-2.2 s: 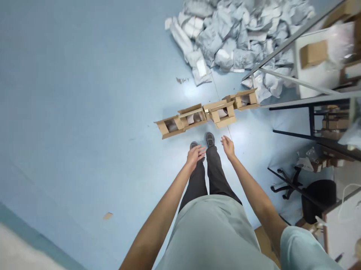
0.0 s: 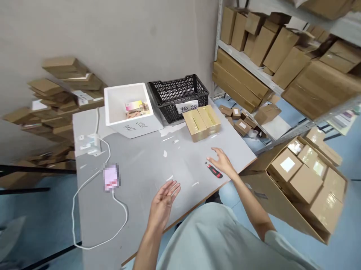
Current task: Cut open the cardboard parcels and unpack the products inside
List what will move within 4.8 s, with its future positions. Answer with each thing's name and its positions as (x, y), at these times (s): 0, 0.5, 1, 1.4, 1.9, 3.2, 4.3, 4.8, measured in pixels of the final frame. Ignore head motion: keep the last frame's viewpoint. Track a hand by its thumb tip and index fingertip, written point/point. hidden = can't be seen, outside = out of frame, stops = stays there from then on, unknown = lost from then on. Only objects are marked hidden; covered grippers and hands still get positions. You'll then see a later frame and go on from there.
taped cardboard parcel: (209, 119) (208, 118) (223, 123) (186, 176) (171, 197) (176, 178) (175, 183) (178, 181)
left hand: (175, 195)/(172, 182) (200, 150)/(197, 149) (183, 172)/(181, 168) (149, 186)/(151, 184) (145, 216)/(147, 209) (158, 201)/(164, 199) (154, 201)/(156, 197) (166, 205)/(163, 197)
right hand: (206, 158)/(209, 149) (201, 124)/(211, 117) (223, 129)/(231, 123) (199, 191)/(194, 168) (184, 204)/(180, 180) (194, 177)/(197, 172) (191, 171)/(192, 171) unknown

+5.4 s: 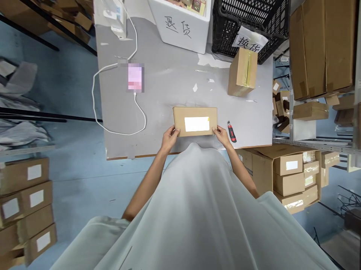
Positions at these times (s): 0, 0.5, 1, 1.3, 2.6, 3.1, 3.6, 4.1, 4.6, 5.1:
taped cardboard parcel: (196, 121) (195, 118) (194, 117) (195, 124) (201, 121) (209, 120) (196, 123) (197, 124) (211, 122) (197, 125)
left hand: (179, 129)/(179, 125) (181, 128)/(179, 124) (181, 133)/(179, 128) (175, 125)/(173, 122) (178, 121)/(181, 128) (191, 121)/(192, 125) (182, 125)/(181, 124) (182, 124)/(182, 125) (193, 122)/(194, 128) (178, 129)/(178, 124)
right hand: (212, 127)/(210, 125) (210, 127)/(210, 122) (209, 131)/(210, 126) (215, 123)/(214, 123) (214, 124)/(214, 120) (216, 125)/(218, 118) (209, 127)/(208, 120) (209, 128)/(206, 120) (227, 125)/(228, 118) (214, 126)/(213, 125)

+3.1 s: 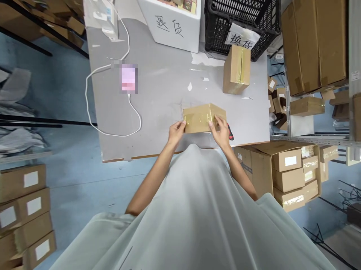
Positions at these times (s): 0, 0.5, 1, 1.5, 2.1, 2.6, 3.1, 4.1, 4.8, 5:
taped cardboard parcel: (204, 118) (191, 121) (192, 122) (207, 120) (192, 123) (193, 123) (193, 120) (194, 124) (202, 128) (206, 125)
left hand: (186, 119)/(187, 124) (176, 123)/(176, 123) (177, 122)/(177, 124) (189, 121)/(190, 126) (174, 128)/(173, 123) (173, 121)/(173, 118) (187, 123)/(186, 114) (178, 124)/(175, 116) (183, 125)/(182, 128) (187, 126)/(186, 127)
right hand: (211, 122)/(213, 115) (204, 124)/(203, 118) (203, 125)/(201, 118) (222, 122)/(223, 115) (210, 124)/(209, 123) (211, 120)/(208, 120) (212, 119)/(213, 117) (206, 124)/(204, 117) (221, 124)/(221, 119) (218, 125)/(218, 120)

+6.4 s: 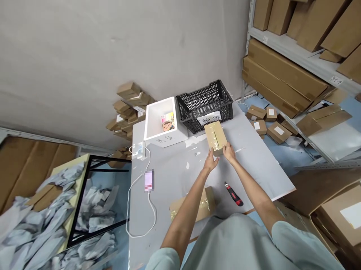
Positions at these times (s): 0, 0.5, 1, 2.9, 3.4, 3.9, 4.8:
taped cardboard parcel: (195, 205) (195, 205) (192, 208) (186, 209) (186, 211) (192, 205) (188, 207)
taped cardboard parcel: (215, 138) (224, 132) (223, 129) stops
red and black utility knife: (234, 195) (234, 195) (231, 189) (168, 224) (182, 215) (195, 207) (214, 208)
left hand: (221, 157)/(213, 147) (227, 155)/(222, 142) (209, 197)/(200, 183) (186, 223)/(185, 197) (179, 230)/(180, 199) (180, 227)/(180, 199) (175, 227)/(168, 206)
right hand: (224, 146)/(225, 144) (233, 139)/(234, 137) (231, 189)/(236, 178) (174, 217)/(190, 214) unknown

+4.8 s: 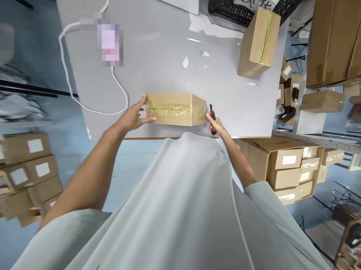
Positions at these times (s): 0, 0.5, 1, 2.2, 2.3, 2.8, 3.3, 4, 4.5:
taped cardboard parcel: (175, 110) (200, 111) (196, 113) (199, 114) (198, 114) (199, 115) (198, 111) stops
red and black utility knife: (213, 120) (223, 109) hidden (182, 124) (182, 124) (185, 133) (226, 125) (219, 115) (218, 116)
left hand: (161, 117)/(145, 95) (185, 121)/(185, 103) (181, 105)/(182, 100) (180, 105)/(182, 102) (180, 105)/(182, 102) (180, 106)/(181, 103) (210, 114)/(212, 110) (213, 118)/(216, 113) (214, 126)/(218, 115)
right hand: (204, 112)/(209, 120) (214, 111)/(219, 114) unknown

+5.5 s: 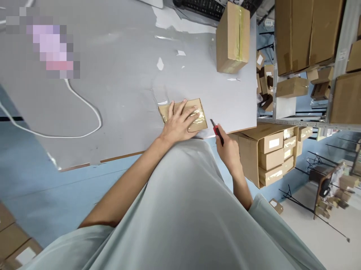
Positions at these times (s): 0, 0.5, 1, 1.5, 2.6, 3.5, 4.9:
taped cardboard parcel: (184, 116) (164, 121) (168, 117) (166, 120) (160, 123) (152, 121) (170, 121)
red and black utility knife: (217, 132) (199, 117) (182, 120) (158, 124) (209, 121) (203, 133) (206, 128)
left hand: (200, 131)/(201, 118) (164, 138)/(155, 125) (150, 131)/(146, 123) (153, 133)/(141, 114) (148, 136)/(148, 118) (145, 141)/(145, 125) (147, 131)/(139, 119)
right hand: (217, 136)/(216, 126) (194, 115)/(196, 118) unknown

